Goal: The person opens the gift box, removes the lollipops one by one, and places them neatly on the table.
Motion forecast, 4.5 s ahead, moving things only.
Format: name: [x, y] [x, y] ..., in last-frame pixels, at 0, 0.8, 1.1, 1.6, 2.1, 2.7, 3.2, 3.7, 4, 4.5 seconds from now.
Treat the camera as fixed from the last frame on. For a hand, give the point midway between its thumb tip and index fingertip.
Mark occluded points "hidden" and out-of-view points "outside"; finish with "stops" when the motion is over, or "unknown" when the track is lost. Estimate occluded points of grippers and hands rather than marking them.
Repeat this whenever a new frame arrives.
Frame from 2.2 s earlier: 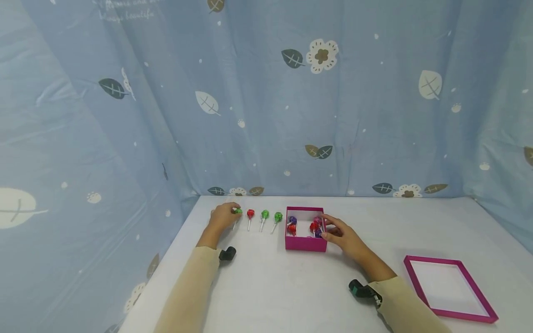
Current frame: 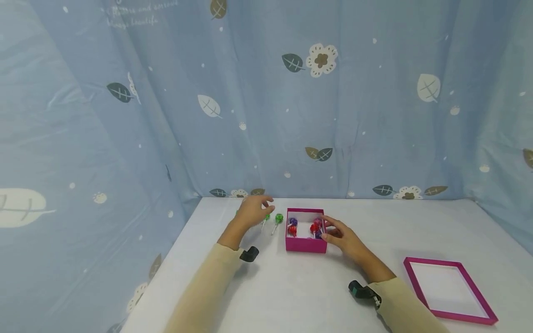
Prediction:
red lollipop: [315, 228] [315, 228] [314, 227] [314, 223] [313, 220] [310, 211] [308, 206] [296, 204] [280, 202] [246, 202]
left hand: [272, 205] [314, 221] [316, 227] [314, 231] [314, 225] [312, 214] [311, 209] [297, 205] [282, 204] [247, 204]

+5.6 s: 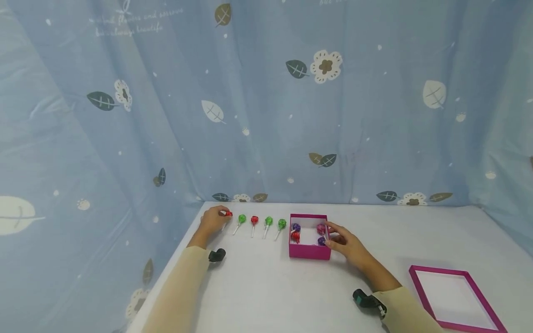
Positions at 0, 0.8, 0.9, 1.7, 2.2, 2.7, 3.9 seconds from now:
left hand: [227, 215] [225, 214] [224, 213] [258, 207] [285, 211] [303, 225] [301, 233]

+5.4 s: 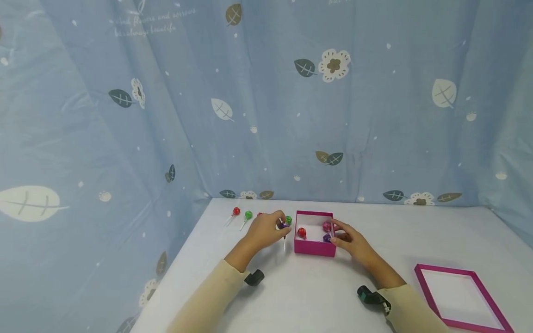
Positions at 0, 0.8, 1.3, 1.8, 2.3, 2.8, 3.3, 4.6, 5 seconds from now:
dark purple lollipop: [281, 225] [282, 249] stops
left hand: [287, 229] [283, 251] [283, 252] [283, 251] [285, 238] [301, 227] [309, 229] stops

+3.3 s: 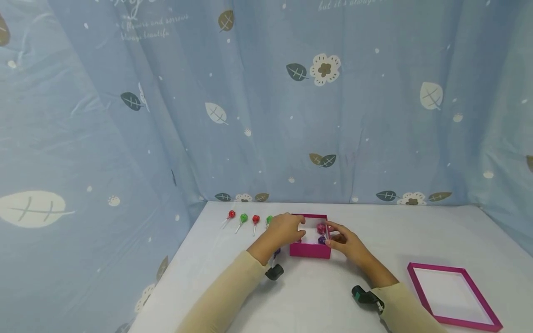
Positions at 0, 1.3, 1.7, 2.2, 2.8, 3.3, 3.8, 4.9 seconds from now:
red lollipop: hidden hidden [302, 227] [301, 217] [287, 214] [272, 223] [263, 236] [260, 248]
left hand: [304, 230] [302, 237] [301, 233] [304, 221] [290, 215] [274, 225] [266, 237] [263, 249]

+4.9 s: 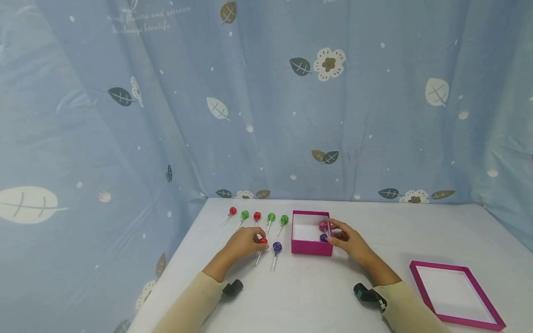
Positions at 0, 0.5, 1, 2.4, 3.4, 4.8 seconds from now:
purple lollipop: [323, 238] [323, 238] [323, 238] [323, 238] [324, 235] [320, 221]
left hand: [264, 246] [264, 247] [261, 238] [313, 227] [326, 242] [320, 223]

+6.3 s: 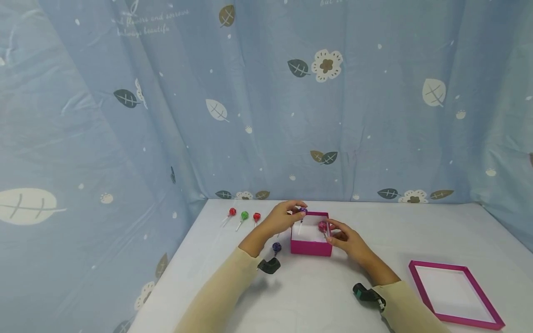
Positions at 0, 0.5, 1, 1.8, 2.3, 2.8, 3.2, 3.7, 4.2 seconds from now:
purple lollipop: [303, 213] [284, 218] [267, 226] [247, 239] [247, 241] [247, 242] [248, 242] [248, 242] hidden
left hand: [306, 212] [288, 217] [268, 223] [249, 239] [248, 241] [246, 238] [253, 229] [280, 223] [301, 219]

